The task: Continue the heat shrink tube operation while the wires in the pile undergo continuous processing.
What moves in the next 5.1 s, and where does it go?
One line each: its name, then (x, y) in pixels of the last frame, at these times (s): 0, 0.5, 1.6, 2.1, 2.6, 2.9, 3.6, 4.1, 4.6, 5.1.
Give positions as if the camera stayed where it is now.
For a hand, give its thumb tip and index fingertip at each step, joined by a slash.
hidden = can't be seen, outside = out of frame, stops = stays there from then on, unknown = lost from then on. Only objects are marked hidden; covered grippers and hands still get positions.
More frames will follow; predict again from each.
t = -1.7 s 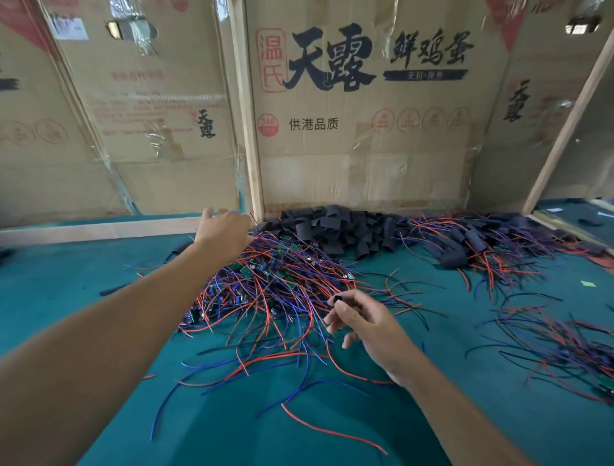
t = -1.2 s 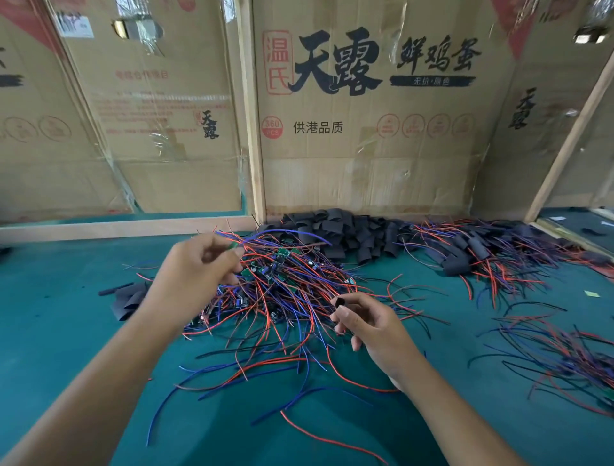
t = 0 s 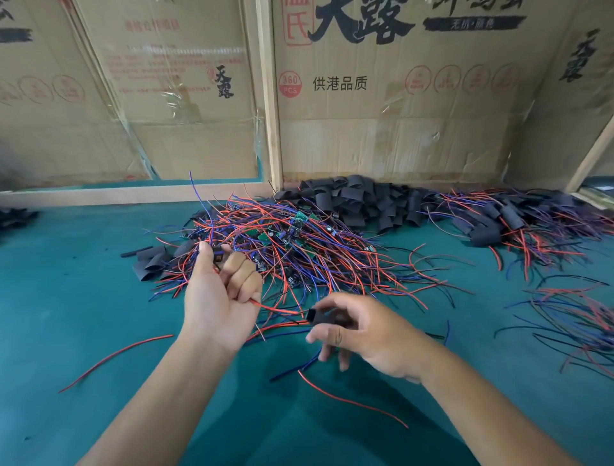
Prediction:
black heat shrink tube: (324, 316) (309, 328) (331, 305) (347, 289) (353, 280) (353, 282) (352, 284) (396, 245) hidden hidden
small circuit board with colored wires: (218, 256) (220, 258) (286, 262) (319, 270) (330, 271) (338, 278) (339, 282) (382, 241) hidden hidden
left hand: (207, 240)/(226, 253) (208, 242)/(227, 255) (282, 253)/(299, 246) (318, 273)/(316, 268) (325, 278)/(324, 263) (330, 282)/(333, 271) (327, 278)/(335, 282) (323, 288)/(320, 284) (325, 289)/(323, 286) (334, 296)/(327, 306)
right hand: (311, 331)/(311, 318) (302, 336)/(293, 324) (311, 314)/(320, 300) (327, 299)/(339, 275) (335, 289)/(340, 262) (335, 293)/(340, 263) (334, 298)/(338, 259) (384, 249)/(388, 243) (480, 187)/(501, 171) (412, 232)/(396, 229)

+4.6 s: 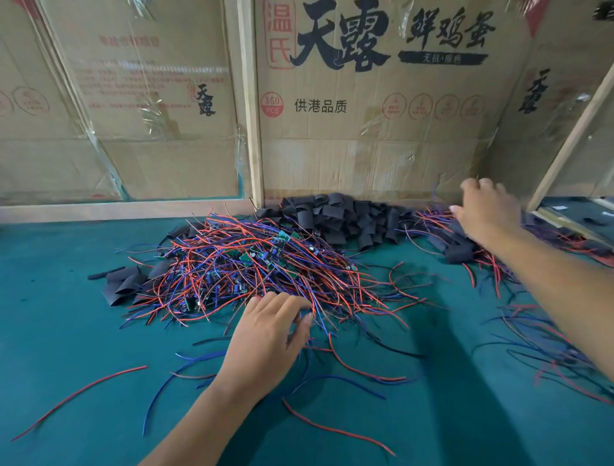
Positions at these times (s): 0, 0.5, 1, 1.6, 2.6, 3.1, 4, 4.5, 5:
black heat shrink tube: hidden hidden (380, 236) (317, 296) (348, 286) (357, 284) (375, 273) (352, 292) (331, 308)
small circuit board with colored wires: hidden hidden hidden hidden hidden hidden (236, 267) (227, 263) (280, 293)
left hand: (309, 313)/(306, 309) (318, 320)/(311, 330) (317, 315)/(311, 327) (317, 303)/(304, 291) (295, 302)/(288, 306) (264, 250)/(264, 275) (229, 257)/(235, 267) (217, 254)/(223, 259) (276, 270)/(284, 280)
right hand: (453, 208)/(472, 193) (391, 250)/(376, 246) (406, 239)/(393, 242) (346, 291)/(326, 291) (350, 280)/(338, 279) (358, 277)/(343, 281) (359, 280)/(362, 277) (334, 307)/(341, 294) (318, 326)/(323, 298)

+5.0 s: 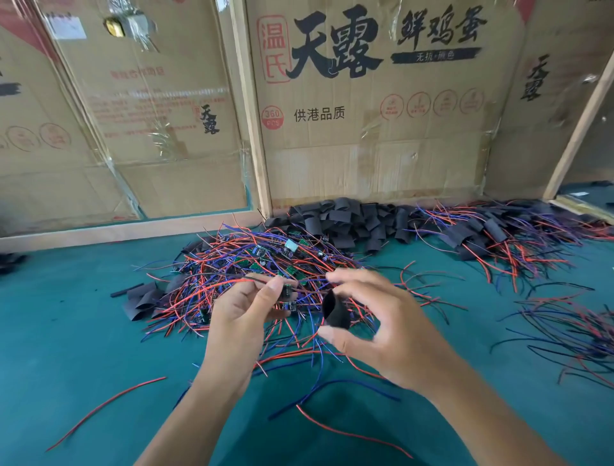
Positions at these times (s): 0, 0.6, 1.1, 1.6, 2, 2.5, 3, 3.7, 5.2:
black heat shrink tube: (336, 310) (336, 337) (339, 357) (361, 332) (372, 316) (369, 316) (364, 321) (340, 345) (342, 328)
small circuit board with colored wires: (286, 299) (274, 309) (311, 326) (307, 339) (298, 333) (295, 333) (299, 338) (262, 364) (318, 331)
left hand: (280, 277)/(289, 286) (272, 291)/(275, 303) (327, 315)/(328, 321) (338, 328)/(338, 329) (321, 313)/(316, 328) (316, 309)/(312, 323) (323, 318)/(318, 331) (272, 374)/(276, 354) (320, 337)/(322, 327)
right hand: (324, 329)/(328, 302) (326, 357)/(334, 346) (333, 376)/(335, 358) (353, 354)/(357, 344) (363, 337)/(367, 328) (355, 332)/(365, 323) (349, 338)/(357, 327) (326, 356)/(324, 330) (329, 346)/(325, 315)

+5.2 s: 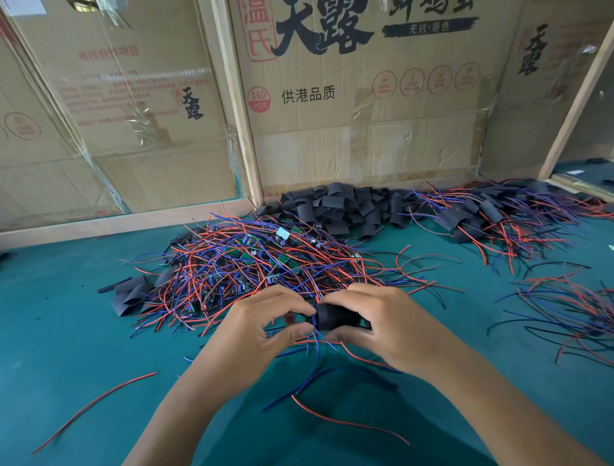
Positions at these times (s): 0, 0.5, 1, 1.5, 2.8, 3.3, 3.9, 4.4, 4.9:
black heat shrink tube: (337, 316) (327, 326) (324, 330) (362, 279) hidden hidden hidden hidden hidden
small circuit board with colored wires: (312, 320) (310, 325) (308, 330) (347, 278) hidden hidden hidden hidden hidden
black heat shrink tube: hidden hidden hidden hidden hidden hidden (364, 237) (328, 310) (336, 308)
left hand: (313, 327)/(316, 315) (309, 333)/(305, 315) (317, 333)/(303, 322) (281, 298)/(281, 292) (250, 303)/(271, 297) (253, 299)/(269, 294) (255, 298)/(272, 300) (333, 331)/(331, 279) (346, 318)/(322, 284)
right hand: (323, 334)/(319, 303) (319, 341)/(307, 300) (314, 346)/(305, 308) (352, 283)/(352, 274) (358, 231)/(374, 244) (359, 228)/(366, 231) (366, 233)/(370, 235) (327, 295)/(320, 310) (335, 290)/(322, 303)

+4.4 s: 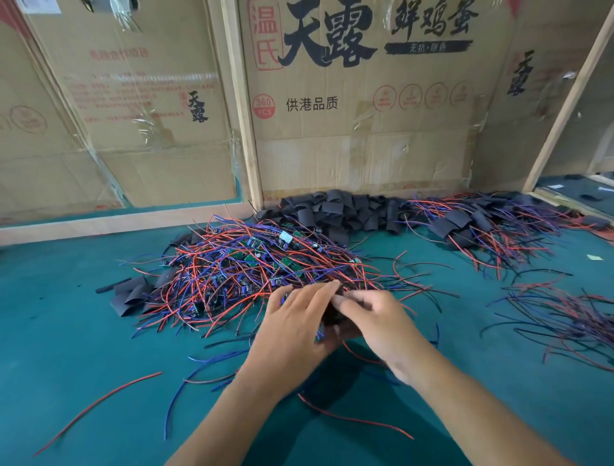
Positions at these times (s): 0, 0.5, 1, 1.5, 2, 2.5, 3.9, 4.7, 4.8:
black heat shrink tube: (334, 311) (341, 309) (357, 314) (362, 292) (384, 289) (360, 294) (322, 325) stops
small circuit board with colored wires: hidden hidden hidden hidden (286, 306) (199, 261) (199, 264) (207, 256) (221, 261)
left hand: (338, 332)/(336, 282) (352, 319)/(327, 286) (287, 301)/(282, 283) (298, 300)/(291, 297) (303, 303)/(291, 305) (184, 243)/(200, 268) (184, 242)/(198, 278) (202, 241)/(217, 268) (212, 243)/(233, 268)
right hand: (332, 297)/(326, 311) (340, 292)/(327, 305) (348, 299)/(337, 303) (348, 300)/(338, 291) (375, 269)/(355, 274) (339, 303)/(349, 295) (301, 335)/(311, 323) (308, 336)/(303, 307) (309, 336)/(306, 307)

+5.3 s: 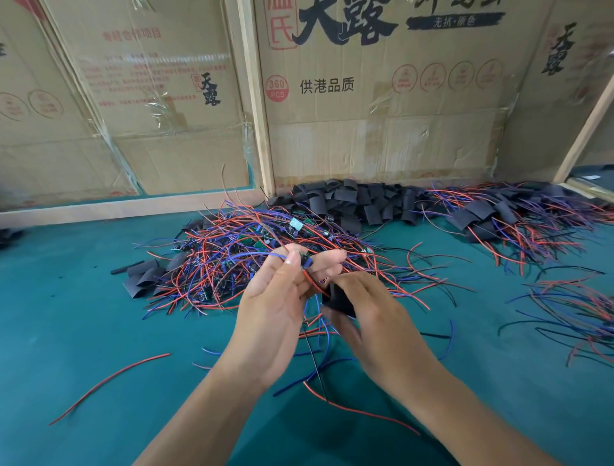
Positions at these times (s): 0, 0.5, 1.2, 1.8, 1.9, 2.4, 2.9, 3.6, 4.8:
black heat shrink tube: (340, 299) (355, 287) (351, 293) (344, 309) (344, 310) (348, 313) (356, 294) hidden hidden
small circuit board with colored wires: (301, 260) (333, 279) (333, 289) (327, 307) (327, 308) (332, 311) (340, 291) hidden hidden
left hand: (297, 255)/(305, 260) (337, 286)/(329, 275) (333, 291)/(324, 294) (330, 312)/(317, 315) (329, 313)/(317, 316) (330, 322)/(320, 321) (332, 292)/(329, 291) (304, 277)/(314, 286) (308, 279)/(312, 291)
right hand: (327, 312)/(330, 291) (337, 296)/(339, 257) (335, 310)/(334, 267) (326, 326)/(336, 303) (326, 326)/(336, 304) (338, 326)/(338, 306) (350, 300)/(347, 289) (493, 190)/(511, 171) (318, 310)/(323, 280)

